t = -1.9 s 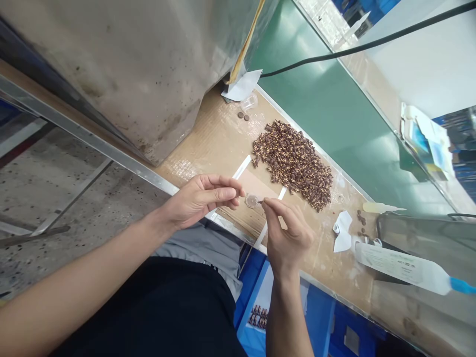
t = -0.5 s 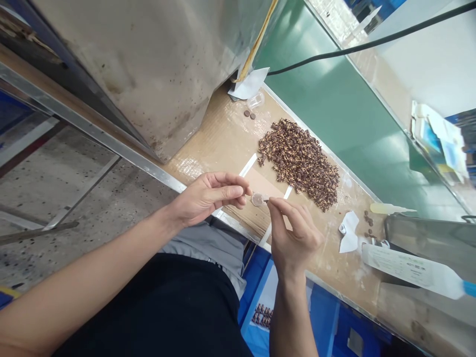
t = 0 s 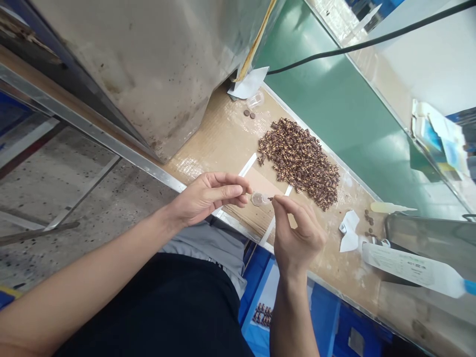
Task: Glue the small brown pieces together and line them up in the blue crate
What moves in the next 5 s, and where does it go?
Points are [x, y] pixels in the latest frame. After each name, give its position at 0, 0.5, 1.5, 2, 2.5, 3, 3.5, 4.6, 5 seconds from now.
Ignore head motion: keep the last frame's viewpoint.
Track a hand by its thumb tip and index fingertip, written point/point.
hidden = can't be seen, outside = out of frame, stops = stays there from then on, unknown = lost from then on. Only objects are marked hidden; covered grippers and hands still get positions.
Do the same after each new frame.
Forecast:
small brown and gold figurine: [271, 199] [267, 198] [288, 214] [280, 218] [280, 219] [279, 220] [281, 219] [313, 211] [302, 210]
small brown round base: hidden hidden [278, 218] [270, 216] [271, 217] [271, 218] [273, 218] [309, 210] [300, 210]
left hand: [246, 190]/[249, 187] [247, 193]/[249, 189] [278, 215]/[272, 215] [274, 213]/[267, 216] [275, 214]/[270, 216] [276, 215]/[268, 216] [284, 214]/[271, 216] [266, 196]/[257, 193] [259, 193]/[252, 191]
right hand: [278, 200]/[274, 199] [276, 201]/[272, 198] [297, 212]/[291, 209] [287, 216]/[288, 213] [285, 217]/[288, 215] [281, 219]/[288, 218] [281, 221]/[288, 221] [317, 214]/[312, 211] [307, 214]/[304, 210]

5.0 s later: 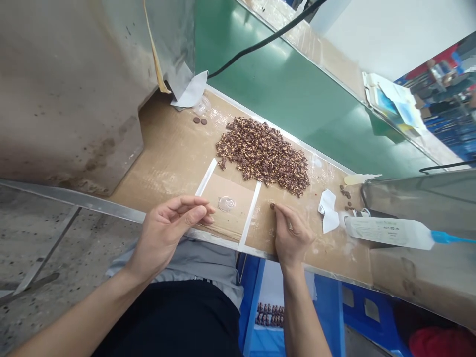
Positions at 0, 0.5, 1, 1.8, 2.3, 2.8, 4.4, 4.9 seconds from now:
small brown and gold figurine: [274, 206] [277, 215] [260, 261] [300, 269] [307, 313] [298, 309] hidden hidden
small brown round base: [271, 206] [273, 215] [252, 261] [297, 271] hidden hidden hidden hidden
left hand: [209, 206]/[208, 203] [228, 231]/[226, 230] [247, 265]/[251, 276] [251, 267]/[265, 276] unknown
right hand: [279, 209]/[275, 206] [280, 219]/[278, 215] [261, 258]/[269, 260] [313, 274]/[316, 274] [303, 299]/[306, 303] [290, 305]/[293, 302] unknown

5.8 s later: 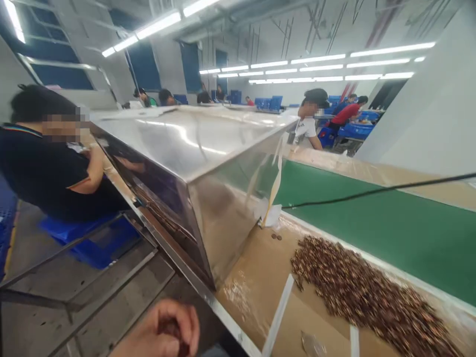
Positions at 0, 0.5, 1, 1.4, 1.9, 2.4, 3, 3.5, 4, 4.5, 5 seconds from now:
small brown and gold figurine: hidden hidden [374, 350] [364, 348] [363, 347] [324, 332] [320, 335] [320, 337] [322, 335] [320, 336] [322, 331]
small brown round base: hidden [289, 320] [286, 324] [284, 332] [287, 329] [286, 318] stops
left hand: [180, 328]/[190, 323] [286, 320]/[285, 311] [283, 321]/[286, 317] [280, 324]/[282, 327] [286, 323]/[284, 325] [284, 315]/[285, 311] [284, 315]/[287, 313] [284, 315]/[287, 308] stops

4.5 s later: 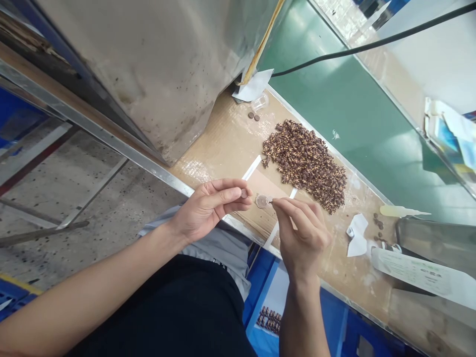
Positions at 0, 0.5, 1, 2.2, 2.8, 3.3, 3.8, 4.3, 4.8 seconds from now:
small brown and gold figurine: [270, 202] [274, 199] [285, 202] [280, 219] [277, 220] [279, 222] [280, 220] [278, 220] [314, 217]
small brown round base: [244, 192] [244, 192] [250, 198] [269, 219] [269, 220] [271, 221] [274, 219] [275, 220] [310, 216]
left hand: [245, 191]/[249, 187] [245, 192]/[247, 187] [251, 195]/[251, 192] [274, 213]/[266, 215] [274, 214]/[266, 215] [278, 216]/[269, 215] [286, 214]/[276, 216] [286, 216]/[275, 218] [275, 200]/[272, 203]
right hand: [279, 204]/[272, 203] [282, 201]/[276, 200] [294, 206]/[291, 204] [282, 219]/[286, 218] [282, 220]/[284, 221] [281, 222]/[286, 225] [282, 222]/[287, 224] [282, 224]/[287, 226] [316, 222]/[319, 218]

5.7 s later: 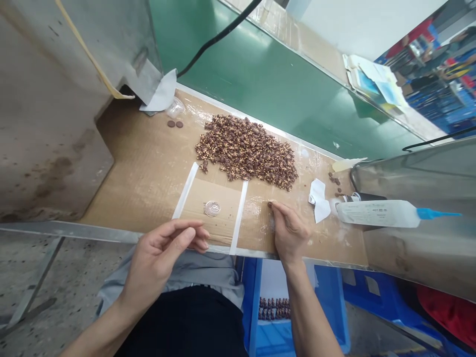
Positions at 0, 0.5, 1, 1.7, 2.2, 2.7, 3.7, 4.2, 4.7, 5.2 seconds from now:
small brown and gold figurine: [271, 203] [256, 255] [256, 285] [265, 291] [268, 291] [266, 294] [252, 277] [252, 275] [248, 274] [242, 262]
small brown round base: [269, 203] [252, 255] [251, 286] [260, 291] [262, 290] [260, 295] [249, 280] [248, 280] [244, 278] [239, 265]
left hand: [196, 228]/[201, 226] [232, 268]/[238, 271] [239, 294]/[260, 301] [249, 295]/[267, 310] [246, 287]/[258, 297] [247, 293]/[252, 298] [247, 257]/[238, 295] [247, 265]/[240, 294] [242, 262]/[237, 294] [238, 265]/[231, 285]
right hand: [276, 207]/[272, 204] [266, 258]/[266, 260] [267, 286]/[271, 297] [277, 294]/[280, 305] [280, 301]/[285, 310] [275, 297]/[283, 308] [266, 288]/[259, 280] [264, 267]/[254, 271] [259, 263]/[250, 270] [248, 267]/[245, 268]

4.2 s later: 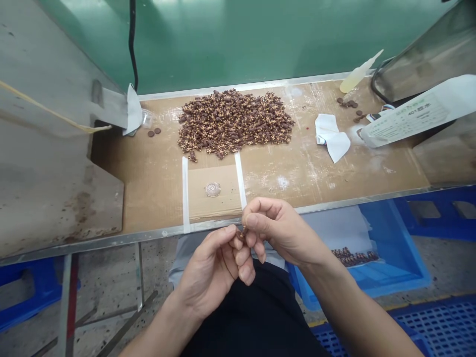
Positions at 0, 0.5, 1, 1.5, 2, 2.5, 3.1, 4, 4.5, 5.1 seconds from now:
small brown and gold figurine: [243, 231] [240, 231] [237, 224] [236, 221] [260, 192] [264, 177] [263, 178] [239, 207] [234, 219] [234, 222]
small brown round base: [240, 236] [237, 235] [235, 227] [233, 223] [257, 192] [263, 178] [262, 178] [237, 209] [235, 225] [232, 229]
left hand: [239, 224]/[240, 249] [235, 224]/[237, 250] [235, 228]/[237, 246] [233, 229]/[237, 243] [225, 227]/[230, 239] [221, 222]/[225, 228] [221, 222]/[225, 230] [232, 223]/[230, 209] [234, 223]/[231, 217] [233, 221]/[234, 226]
right hand: [242, 220]/[247, 228] [236, 218]/[244, 228] [237, 226]/[236, 228] [237, 222]/[236, 224] [265, 190]/[260, 193] [269, 177]/[265, 179] [269, 178]/[264, 179] [242, 205]/[244, 203] [231, 214]/[231, 218] [232, 213]/[239, 224]

